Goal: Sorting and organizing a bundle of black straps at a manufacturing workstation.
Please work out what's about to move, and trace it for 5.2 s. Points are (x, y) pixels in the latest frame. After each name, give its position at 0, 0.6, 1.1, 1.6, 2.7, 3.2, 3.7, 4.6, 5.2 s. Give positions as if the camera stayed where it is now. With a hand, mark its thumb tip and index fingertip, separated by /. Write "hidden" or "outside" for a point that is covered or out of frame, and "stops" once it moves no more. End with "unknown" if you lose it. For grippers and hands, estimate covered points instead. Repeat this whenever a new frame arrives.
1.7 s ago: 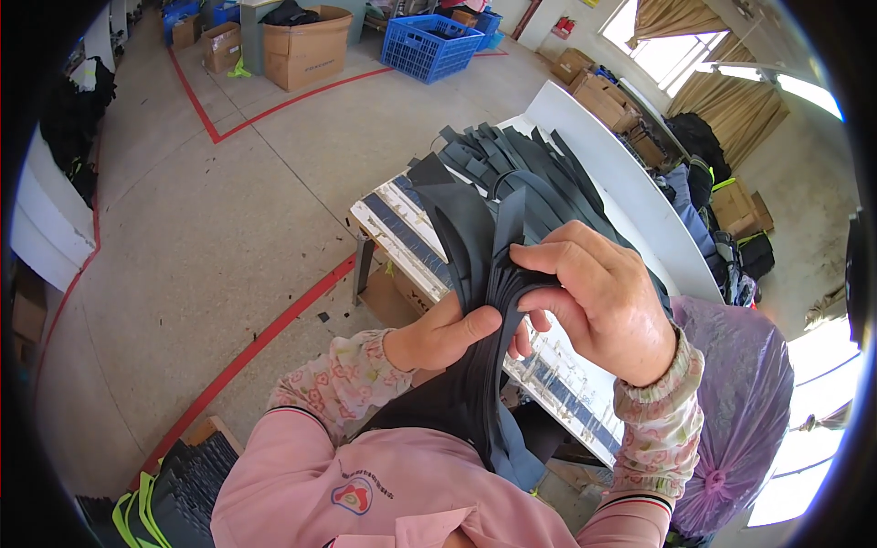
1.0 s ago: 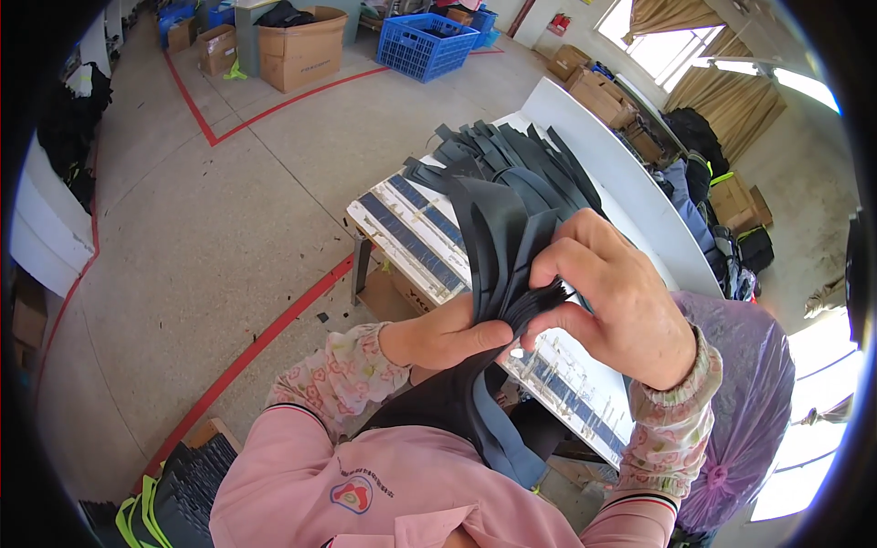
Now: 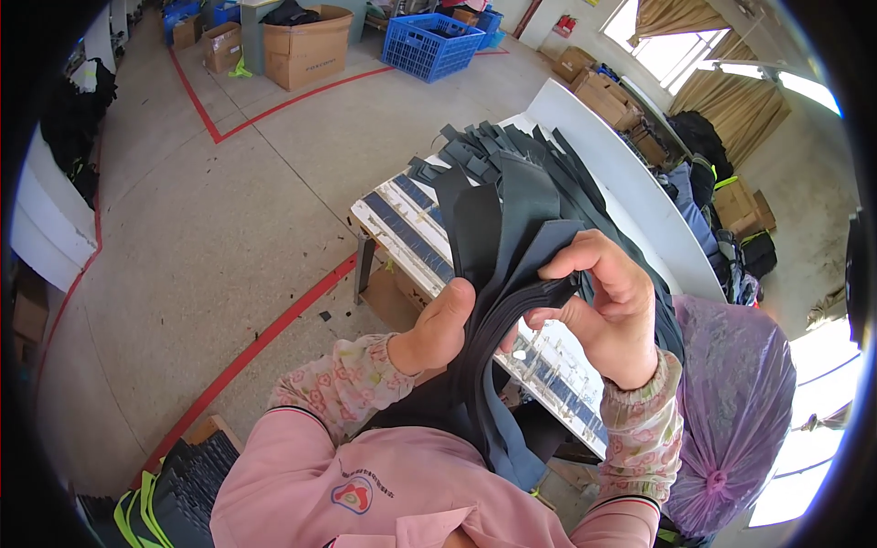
bundle of black straps: (477, 349) (492, 349) (478, 348) (509, 348) (492, 347) (495, 345) (498, 348) (514, 357) (513, 360)
left hand: (444, 282)/(529, 302) (474, 262)/(540, 292) (468, 257)/(524, 276) (461, 230)/(528, 242) (455, 235)/(546, 242) (488, 260)/(541, 251) (485, 294)/(547, 259) (507, 308)/(554, 298) (517, 332)/(549, 327)
right hand: (540, 309)/(551, 277) (533, 297)/(541, 264) (531, 321)/(538, 294) (558, 288)/(579, 254) (520, 325)/(529, 289) (536, 305)/(554, 268) (533, 333)/(539, 269) (575, 314)/(604, 262) (576, 321)/(577, 249)

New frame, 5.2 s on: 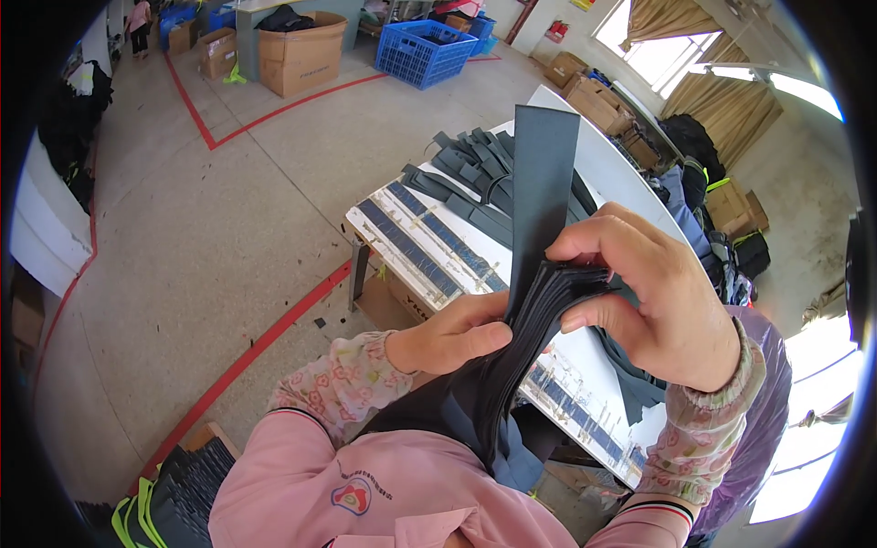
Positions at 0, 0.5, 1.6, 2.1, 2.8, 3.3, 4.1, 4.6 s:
bundle of black straps: (507, 363) (488, 365) (490, 385) (504, 419) (502, 424) (498, 422) (524, 431) (512, 430)
left hand: (511, 335)/(542, 331) (485, 305)/(544, 290) (501, 322)/(553, 316) (525, 420)/(559, 388) (525, 413)/(551, 383) (524, 414)/(552, 379) (513, 442)/(553, 411) (534, 421)/(548, 385)
right hand: (567, 323)/(567, 255) (540, 345)/(533, 276) (553, 354)/(542, 287) (538, 397)/(506, 316) (560, 432)/(509, 293) (547, 435)/(516, 296) (553, 414)/(530, 368) (540, 383)/(527, 344)

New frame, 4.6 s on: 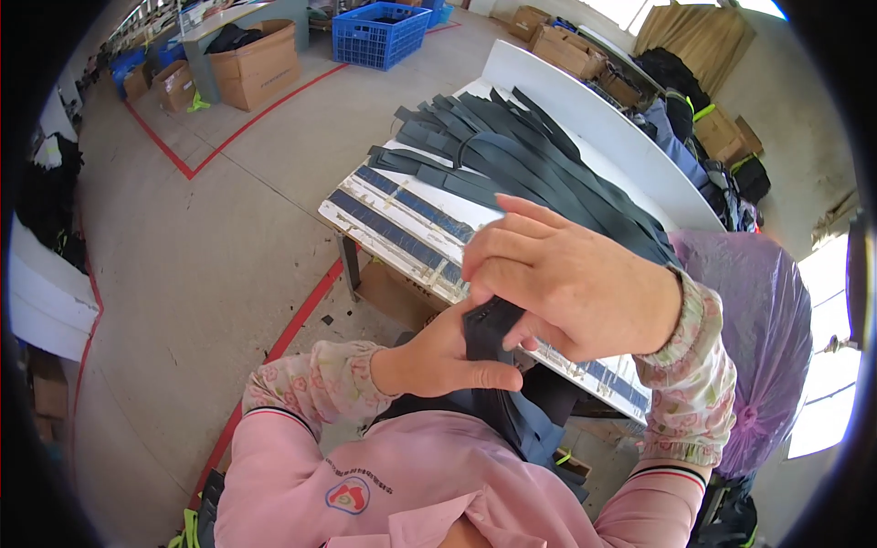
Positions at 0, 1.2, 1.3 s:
bundle of black straps: (496, 397) (683, 360) (740, 352)
left hand: (521, 384)/(532, 343) (725, 281)/(707, 275) (801, 286)/(791, 290)
right hand: (518, 342)/(490, 302) (633, 302)/(614, 261) (727, 390)/(719, 307)

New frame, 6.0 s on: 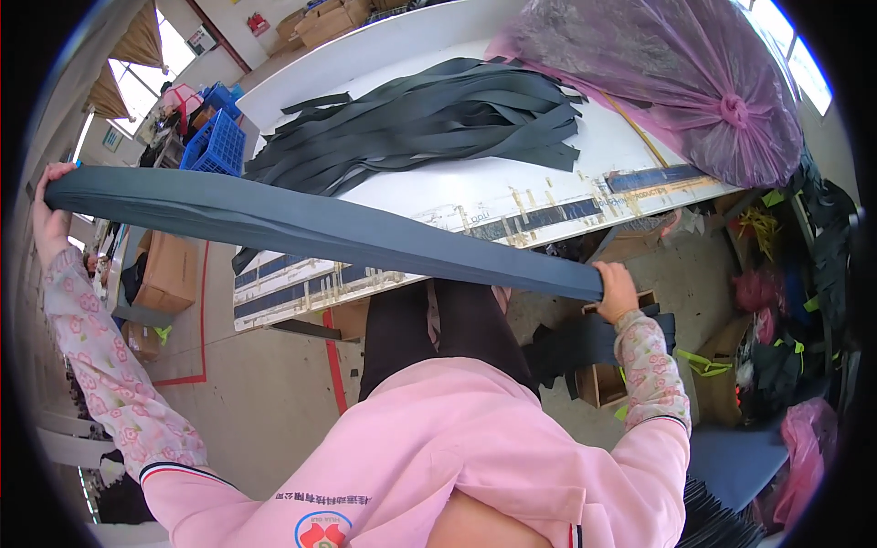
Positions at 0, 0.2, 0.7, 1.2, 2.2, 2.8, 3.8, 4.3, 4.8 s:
bundle of black straps: (336, 230) (366, 208) (407, 258) (405, 262) (404, 263) (407, 263) (433, 276) (419, 258) (438, 275)
left hand: (43, 178)/(44, 181) (103, 232)/(104, 241) (232, 304)/(234, 309) stops
right hand: (597, 295)/(593, 263) (649, 230)/(640, 195) (611, 203)/(597, 188) (559, 245)/(531, 208) (549, 239)/(532, 211) (605, 221)/(589, 205) (608, 229)/(591, 203) (613, 219)/(598, 196) (615, 218)/(605, 198)

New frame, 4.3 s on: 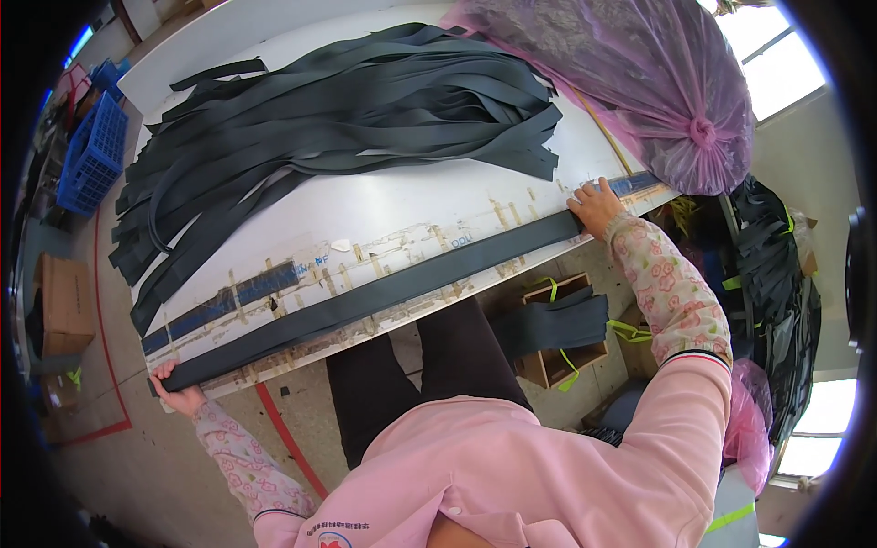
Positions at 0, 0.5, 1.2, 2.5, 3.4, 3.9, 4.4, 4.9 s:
bundle of black straps: (386, 292) (387, 290) (388, 290) (398, 285) (419, 281) (389, 285) (380, 295) (317, 315)
right hand: (586, 230)/(573, 204) (587, 228)/(577, 206) (584, 221)/(572, 206) (597, 237)/(589, 212) (619, 211)/(604, 206) (586, 232)/(563, 194) (563, 250)/(552, 220) (582, 244)/(558, 204)

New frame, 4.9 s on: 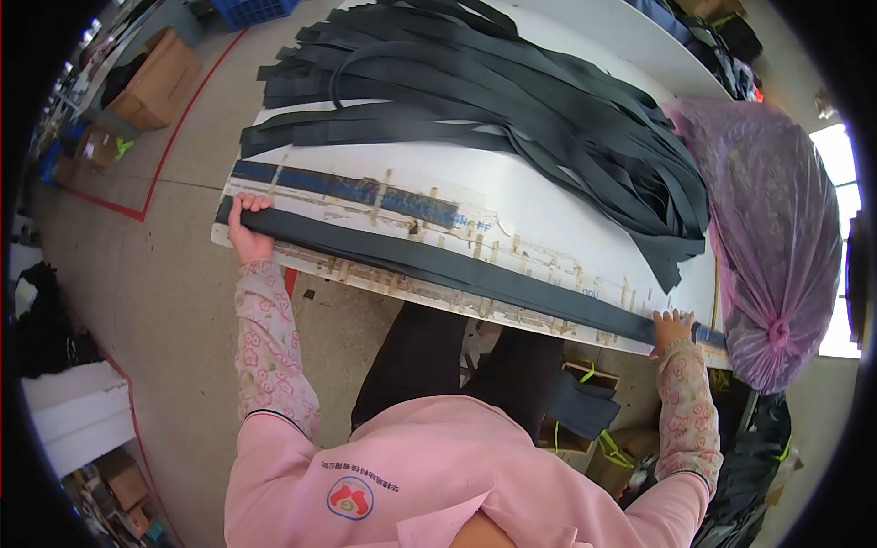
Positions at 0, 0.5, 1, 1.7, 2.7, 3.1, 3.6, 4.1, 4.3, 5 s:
bundle of black straps: (445, 267) (352, 249) (334, 242) (317, 243) (406, 262) (431, 268) (444, 268) (432, 267) (430, 269) (453, 277)
left hand: (236, 198)/(241, 203) (252, 199)/(258, 201) (248, 218)/(254, 198) (244, 219)/(235, 211) (257, 217)/(253, 212) (246, 217)/(244, 213) (247, 218)/(243, 214) (248, 218)/(245, 213) (247, 219)/(243, 213) (345, 249)/(348, 239)
right hand: (654, 359)/(658, 317) (301, 208)/(301, 183) (279, 209)/(283, 181) (278, 203)/(285, 181) (483, 300)/(470, 275) (473, 298)/(474, 278) (386, 275)/(386, 258) (416, 282)/(418, 267) (469, 298)/(466, 278) unknown

